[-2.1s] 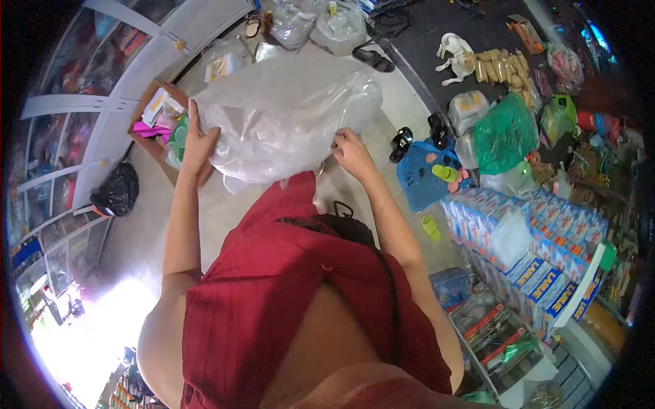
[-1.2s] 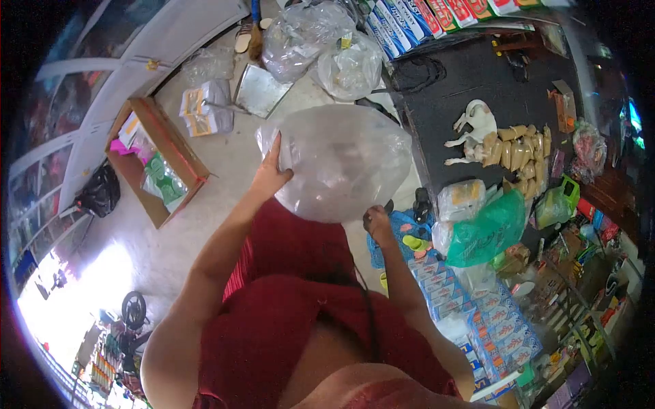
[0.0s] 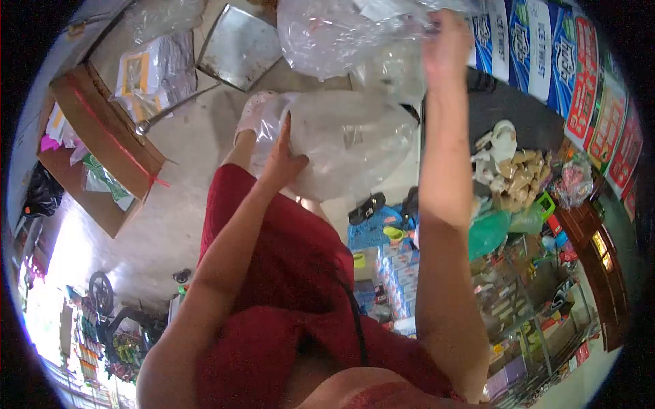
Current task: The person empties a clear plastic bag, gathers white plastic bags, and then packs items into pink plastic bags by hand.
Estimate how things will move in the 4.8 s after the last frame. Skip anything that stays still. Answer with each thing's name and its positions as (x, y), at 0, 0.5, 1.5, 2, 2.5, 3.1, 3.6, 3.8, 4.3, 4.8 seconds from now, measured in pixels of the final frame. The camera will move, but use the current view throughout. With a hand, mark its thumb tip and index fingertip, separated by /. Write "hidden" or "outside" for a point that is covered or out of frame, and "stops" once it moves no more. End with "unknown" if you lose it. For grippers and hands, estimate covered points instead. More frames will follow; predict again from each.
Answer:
large translucent plastic bag: (336, 143) (315, 191) (328, 134) (333, 163) (337, 141) (322, 113) (316, 114) (311, 117) (302, 121) (310, 129)
clear bag of crumpled plastic scraps: (348, 31) (406, 152) (376, 193) (372, 135) (363, 130) (366, 111) (365, 106) (336, 119) (396, 109) (363, 122)
whitish trash bag with yellow-green carton: (389, 74) (389, 74) (389, 74) (389, 74) (389, 74) (389, 74) (414, 48) (434, 83) (359, 130) (300, 120)
left hand: (304, 158)/(286, 112) (304, 154)/(282, 113) (312, 166)/(314, 129) (308, 154)/(294, 106) (300, 156)/(293, 105) (309, 139)/(303, 94) (296, 132)/(283, 88) (295, 128)/(278, 86) (320, 162)/(312, 121) (276, 147)/(267, 109)
right hand: (428, 21)/(428, 20) (433, 221)/(443, 198) (411, 205)/(412, 197) (372, 181)/(373, 168) (354, 168)/(359, 161) (359, 32)/(403, 21) (454, 68)/(453, 62) (467, 139)/(469, 133) (358, 137)/(356, 128) (272, 140)/(271, 125)

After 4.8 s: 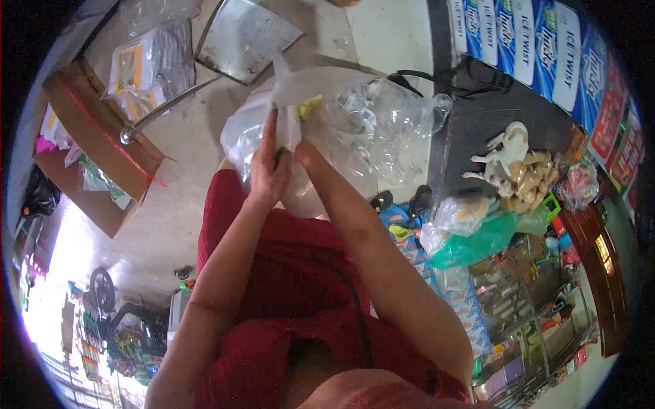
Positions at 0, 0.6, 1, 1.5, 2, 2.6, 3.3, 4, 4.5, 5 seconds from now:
large translucent plastic bag: (322, 133) (315, 138) (343, 110) (381, 39) (377, 36) (393, 26) stops
clear bag of crumpled plastic scraps: (384, 128) (368, 112) (412, 115) (418, 22) (394, 25) stops
left hand: (282, 151)/(271, 108) (291, 152)/(283, 107) (287, 161)/(280, 111) (334, 55)/(317, 9) (270, 54)/(262, 6) (289, 78)/(261, 31) (247, 301)/(239, 286) (212, 306)/(198, 285) (540, 387)/(588, 340) (446, 172)/(462, 134)
right hand: (277, 139)/(276, 122) (380, 131)/(380, 132) (453, 127)/(463, 107) (435, 48)/(464, 15) (371, 47)/(369, 33) (414, 195)/(420, 182) (442, 287)/(442, 279) (386, 319)/(386, 314) (428, 359)/(424, 334) (438, 387)/(440, 375)

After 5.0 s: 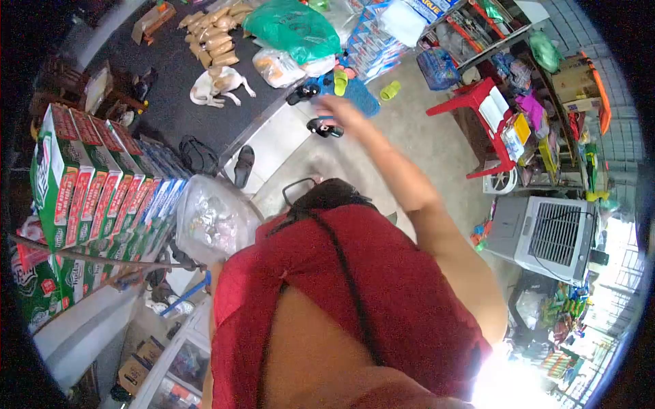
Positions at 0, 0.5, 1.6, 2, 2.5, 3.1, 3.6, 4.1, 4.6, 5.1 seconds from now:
green printed plastic bag: (293, 28) (293, 28) (293, 28) (293, 28) (293, 28) (293, 28) (293, 22) outside outside (327, 21)
left hand: (224, 239)/(217, 233) (217, 231)/(215, 233) (246, 243)/(244, 243) (254, 228)/(252, 228) (217, 176)/(220, 178) (224, 133)/(221, 137) (240, 61)/(237, 64) (231, 16)/(222, 19) outside (281, 7)/(282, 11)
right hand: (325, 98)/(316, 105) (401, 194)/(405, 188) (386, 163)/(386, 161) (385, 154)/(385, 156) (352, 113)/(354, 114) (305, 51)/(305, 55) (300, 49)/(299, 52) outside outside (399, 51)/(401, 51)

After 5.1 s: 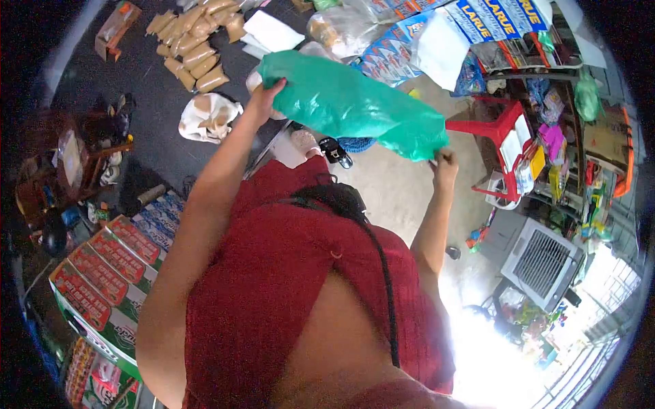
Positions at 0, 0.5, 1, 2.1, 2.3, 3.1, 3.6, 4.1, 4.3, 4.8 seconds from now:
green printed plastic bag: (353, 104) (369, 131) (374, 110) (410, 119) (398, 110) (384, 95) (380, 80) stops
stack of flat translucent white bags: (440, 49) (440, 49) (440, 49) (440, 49) (440, 49) (440, 49) (437, 44) (275, 53) (241, 65) (229, 62)
stack of long white textured bags: (273, 31) (273, 31) (273, 31) (273, 31) (273, 31) (273, 31) (273, 31) (273, 31) (273, 31) (240, 15)
left hand: (281, 79)/(283, 77) (286, 92)/(288, 92) (395, 144)/(397, 127) (268, 149)/(262, 151) (265, 155)/(260, 157) (272, 137)/(269, 137) (293, 101)/(290, 99) (264, 65)/(265, 66) (242, 76)/(239, 76) (232, 74)/(228, 76)
right hand: (439, 152)/(442, 152) (478, 175)/(482, 169) (398, 147)/(404, 135) (389, 124)/(392, 122) (387, 108)/(391, 106) (401, 93)/(403, 94) (438, 71)/(438, 68) (305, 71)/(308, 68) (296, 60)/(297, 62) (286, 38)/(288, 41)

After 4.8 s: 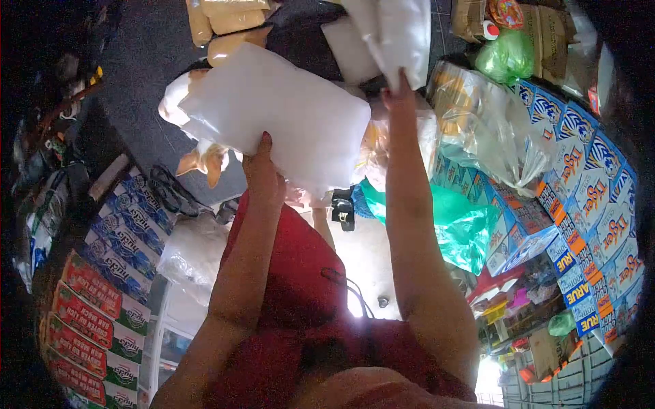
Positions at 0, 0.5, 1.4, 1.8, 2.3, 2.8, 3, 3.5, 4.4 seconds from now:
stack of flat translucent white bags: (278, 115) (299, 109) (361, 157) (292, 107) (290, 98) (315, 99) (322, 111) (281, 99) (291, 82)
stack of long white textured bags: (397, 36) (491, 65) (431, 63) (431, 63) (431, 63) (431, 63) (431, 63) (426, 79) (411, 69)
stack of small square white bags: (349, 51) (349, 51) (349, 51) (349, 51) (367, 57) (336, 91) (331, 102) (272, 87) (281, 77)
left hand: (270, 136)/(263, 123) (291, 130)/(281, 116) (327, 161)/(329, 146) (261, 149)/(268, 132) (256, 147)/(268, 132) (318, 160)/(317, 136) (283, 132)/(282, 119) (270, 114)/(260, 101) (287, 95)/(261, 82)
right hand: (407, 72)/(402, 71) (480, 118)/(469, 107) (401, 133)/(399, 117) (362, 73)/(365, 75) (383, 82)/(371, 75) (338, 134)/(333, 122) (349, 144)/(345, 130) (419, 90)/(416, 91) (408, 69)/(399, 67)

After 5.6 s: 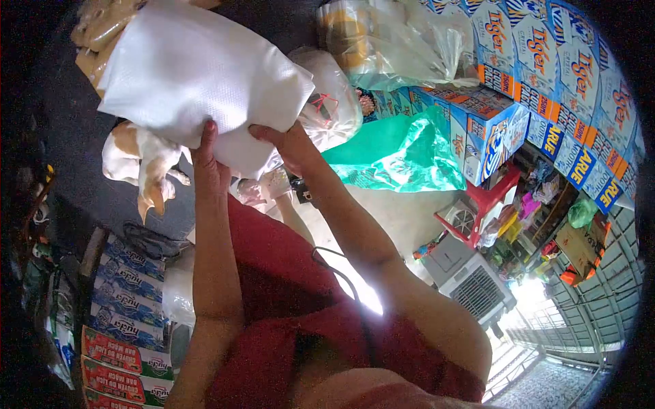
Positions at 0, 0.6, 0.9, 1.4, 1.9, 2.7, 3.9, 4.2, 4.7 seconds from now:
stack of flat translucent white bags: (235, 128) hidden hidden hidden (201, 119) (210, 114) (133, 172) (138, 171) (107, 285)
stack of long white textured bags: (205, 77) (200, 91) (192, 94) (150, 116) (135, 144) (139, 137) (135, 152) (139, 158) (101, 277)
translucent bag of yellow-labelled packets: (394, 43) (392, 42) (367, 59) (384, 53) (380, 57) (375, 66) (379, 55) (376, 52) (388, 58)
left hand: (203, 122)/(205, 111) (211, 115)/(216, 102) (206, 117)/(210, 103) (169, 135)/(178, 121) (152, 158)/(160, 142) (159, 145)/(167, 130) (163, 167)/(153, 161) (169, 176)/(152, 172) (138, 287)/(121, 281)
right hand: (254, 130)/(256, 111) (389, 76)/(397, 71) (308, 91)/(316, 93) (389, 95)/(399, 95) (391, 110)/(397, 108) (359, 133)/(376, 118) (339, 90)/(333, 80) (333, 106)/(327, 98) (344, 115)/(344, 105)

